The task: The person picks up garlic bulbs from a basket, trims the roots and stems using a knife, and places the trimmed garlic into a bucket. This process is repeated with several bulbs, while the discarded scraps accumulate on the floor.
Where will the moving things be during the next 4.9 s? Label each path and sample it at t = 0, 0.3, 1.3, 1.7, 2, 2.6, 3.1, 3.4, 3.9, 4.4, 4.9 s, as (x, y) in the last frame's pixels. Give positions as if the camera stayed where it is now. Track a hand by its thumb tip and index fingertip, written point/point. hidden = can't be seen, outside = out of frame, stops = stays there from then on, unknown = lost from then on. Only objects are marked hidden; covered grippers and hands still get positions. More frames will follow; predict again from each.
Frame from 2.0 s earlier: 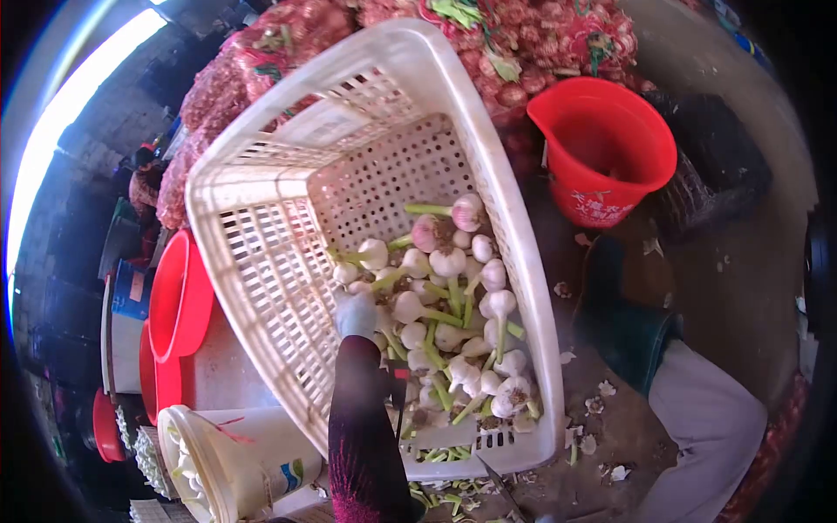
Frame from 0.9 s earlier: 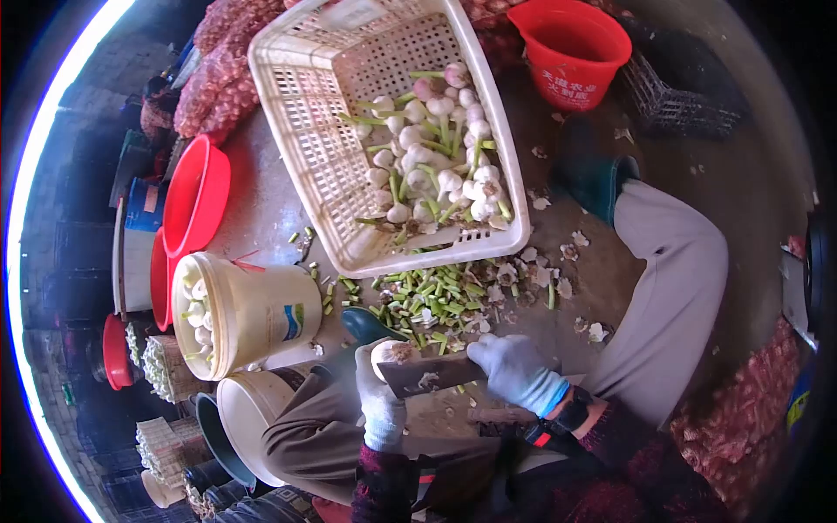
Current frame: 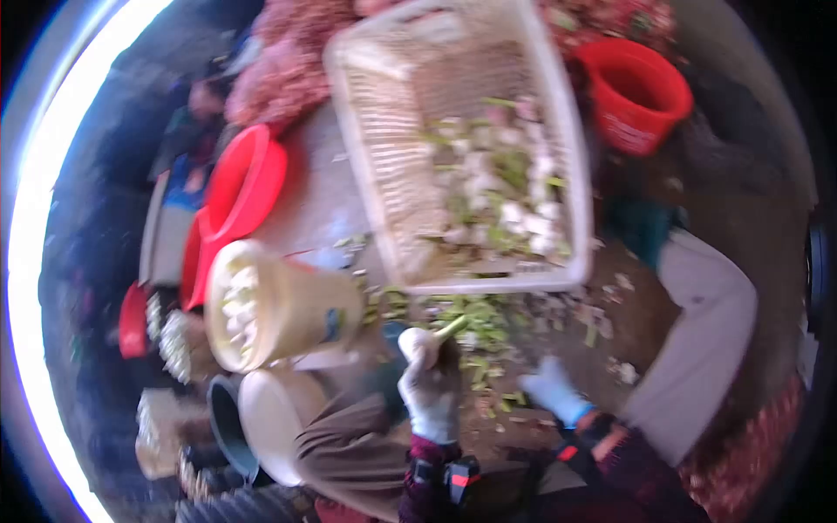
knife: hidden hidden (543, 305) (486, 395) (499, 353) (502, 361) (509, 341) (529, 331) (535, 312) (477, 404) (514, 348)
garlic bulb: hidden hidden (473, 240) (456, 367) (461, 371) (458, 342) hidden hidden hidden hidden hidden
garlic bulb: hidden hidden hidden hidden hidden hidden hidden hidden (439, 236) (449, 373) (440, 381)
left hand: (409, 355)/(414, 342) (236, 311)/(247, 291) (489, 253)/(474, 222) (464, 367)/(451, 354) (484, 381)/(459, 355) (488, 347)/(471, 333) (265, 296)/(277, 276) (461, 235)/(471, 226) (450, 257)/(437, 225) (452, 383)/(452, 363) (471, 399)/(438, 355)
right hand: (523, 380)/(530, 372) (528, 371)/(538, 368) (551, 349)/(552, 339) (538, 396)/(537, 389) (538, 373)/(537, 369) (511, 380)/(515, 380) (519, 379)/(519, 368) (531, 365)/(541, 374) (538, 354)/(544, 356) (528, 408)/(531, 399) (545, 369)/(544, 363)

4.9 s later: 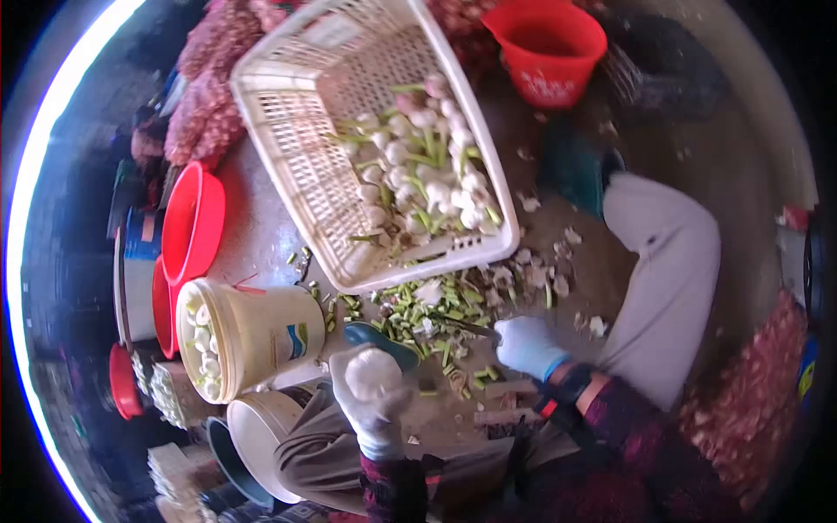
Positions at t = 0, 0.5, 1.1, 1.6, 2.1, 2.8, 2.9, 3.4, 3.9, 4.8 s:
knife: (463, 326) (459, 337) (459, 307) (482, 281) (460, 306) (438, 368) (449, 340) (453, 341) (450, 312) (443, 302)
garlic bulb: (373, 374) (399, 327) hidden hidden hidden hidden hidden hidden hidden hidden
garlic bulb: hidden hidden hidden hidden (369, 316) (397, 356) (399, 364) (388, 332) hidden hidden
left hand: (406, 387)/(368, 349) (405, 328)/(406, 319) (287, 248)/(285, 233) (395, 182)/(396, 174) (394, 329)/(373, 294) (419, 364)/(397, 349) (421, 371)/(400, 353) (400, 338)/(395, 322) (225, 416)/(228, 392) (410, 307)/(401, 270)
right hand: (500, 341)/(499, 335) (474, 361)/(478, 357) (472, 349)/(475, 338) (487, 314)/(495, 316) (483, 346)/(497, 346) (486, 354)/(482, 351) (487, 348)/(484, 344) (455, 354)/(466, 355) (473, 355)/(480, 348) (482, 322)/(488, 318)

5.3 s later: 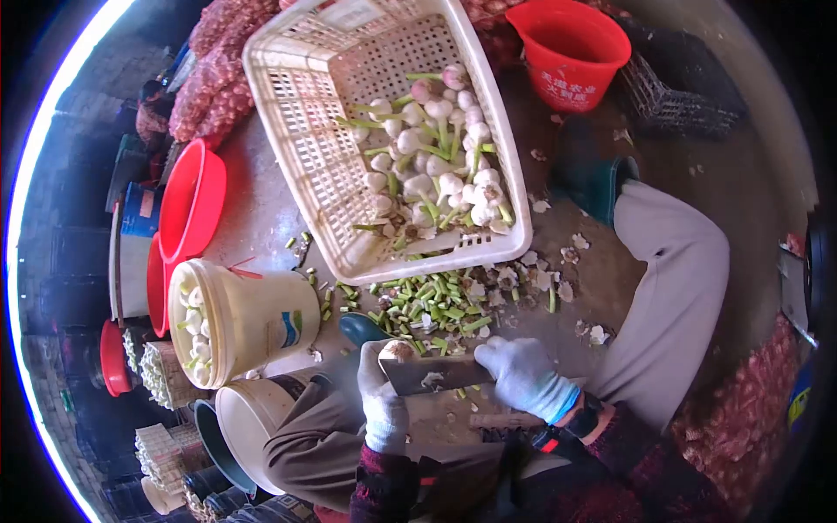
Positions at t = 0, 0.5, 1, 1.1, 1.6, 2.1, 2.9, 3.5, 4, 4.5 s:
knife: (434, 374) hidden hidden hidden (494, 281) (506, 277) (433, 377) (465, 312) (484, 313) (500, 291)
garlic bulb: (396, 354) (395, 356) (361, 340) (297, 371) hidden hidden hidden hidden hidden hidden
garlic bulb: hidden hidden hidden hidden hidden (384, 151) (395, 359) (377, 341) (226, 356) hidden
left hand: (404, 359)/(400, 347) (423, 377)/(388, 341) (374, 340)/(375, 328) (290, 377)/(296, 361) (365, 153)/(375, 161) (398, 152)/(394, 147) (414, 354)/(395, 351) (397, 348)/(382, 327) (220, 352)/(232, 356) (393, 146)/(379, 137)
right hand: (488, 373)/(487, 365) (500, 342)/(498, 334) (480, 365)/(487, 366) (484, 355)/(494, 357) (497, 320)/(496, 314) (505, 322)/(510, 320) (489, 365)/(483, 362) (473, 349)/(484, 352) (486, 355)/(495, 357) (496, 328)/(505, 331)

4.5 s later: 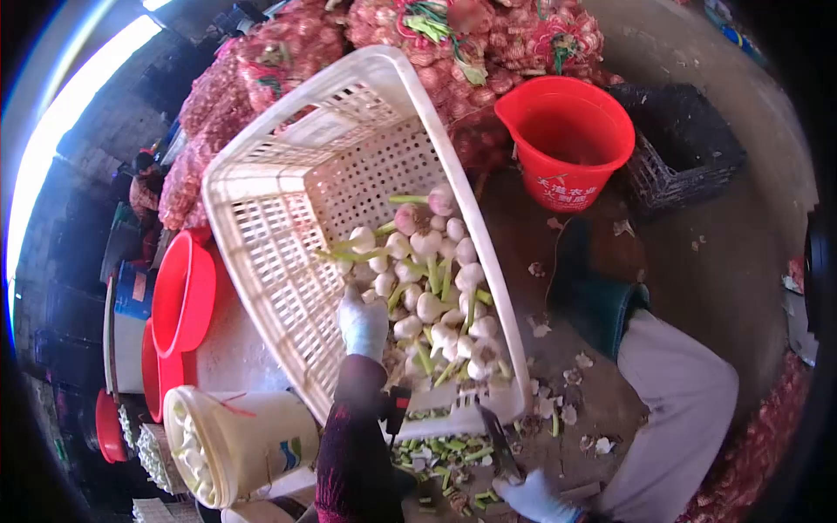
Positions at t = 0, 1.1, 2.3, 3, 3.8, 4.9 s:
knife: (500, 442) (487, 447) (473, 497) (469, 483) (482, 442) (460, 482)
garlic bulb: hidden (426, 435) (392, 519) hidden hidden hidden
garlic bulb: hidden hidden hidden hidden (378, 342) outside
left hand: (378, 297)/(362, 283) (437, 460)/(426, 421) outside/(388, 500) (188, 479)/(190, 456) (378, 383)/(370, 338) outside/(380, 510)
right hand: (496, 479)/(506, 479) (510, 473)/(514, 468) (479, 511)/(482, 507) (481, 508)/(483, 496) (493, 482)/(501, 479) (492, 505)/(490, 493)

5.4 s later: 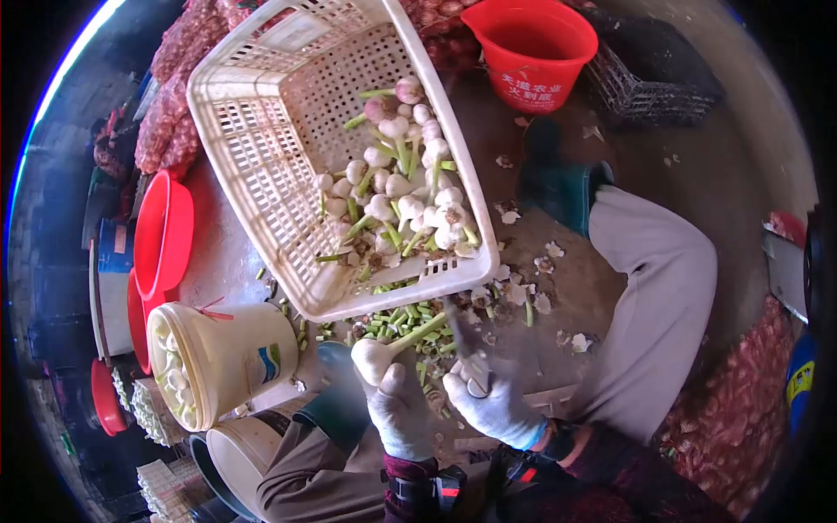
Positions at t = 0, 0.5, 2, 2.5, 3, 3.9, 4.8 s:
knife: (466, 345) (455, 323) (410, 413) (421, 396) (456, 368) (443, 324) (407, 379)
garlic bulb: (373, 360) (190, 389) hidden hidden hidden hidden hidden
garlic bulb: hidden hidden (354, 397) (372, 396) (358, 383) hidden hidden
garlic bulb: (377, 156) (377, 156) (377, 156) (377, 156) (377, 156) (377, 156) (345, 363)
left hand: (395, 373)/(375, 348) (194, 384)/(194, 380) (383, 408)/(358, 376) (391, 401)/(376, 386) (388, 392)/(352, 364) (262, 222)/(263, 213) (380, 390)/(348, 337)
right hand: (452, 377)/(457, 379) (464, 375)/(476, 374) (465, 415)/(465, 404) (462, 387)/(460, 385) (465, 383)/(465, 376) (455, 364)/(458, 356) (460, 388)/(464, 378)

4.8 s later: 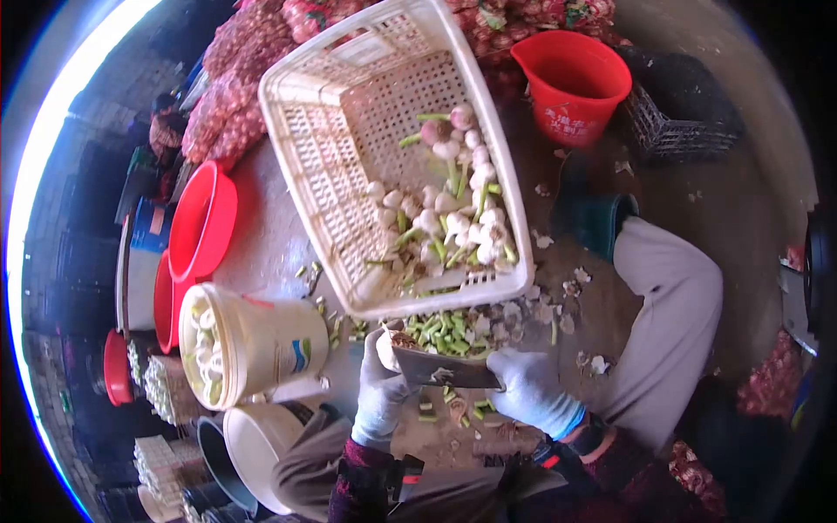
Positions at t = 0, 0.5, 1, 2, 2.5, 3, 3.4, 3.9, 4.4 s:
knife: (445, 370) (448, 405) (481, 368) (481, 329) (516, 314) (455, 375) (441, 400) hidden hidden
garlic bulb: (394, 348) (409, 383) (404, 372) hidden hidden hidden hidden hidden hidden
garlic bulb: (446, 149) (446, 149) (446, 149) (446, 149) (443, 153) (418, 341) (402, 380) (414, 381) (390, 356)
left hand: (424, 373)/(399, 326) (440, 412)/(402, 367) (432, 387)/(402, 351) (336, 209)/(336, 201) (449, 155)/(423, 158) (441, 365)/(415, 319) (419, 384)/(396, 369) (442, 397)/(404, 363) (393, 366)/(390, 351)
right hand: (491, 383)/(496, 374) (493, 389)/(489, 387) (488, 386)/(486, 380) (486, 363)/(491, 360) (508, 341)/(519, 347) (500, 388)/(506, 375) (488, 391)/(485, 387) (500, 378)/(498, 369) (486, 390)/(492, 385)

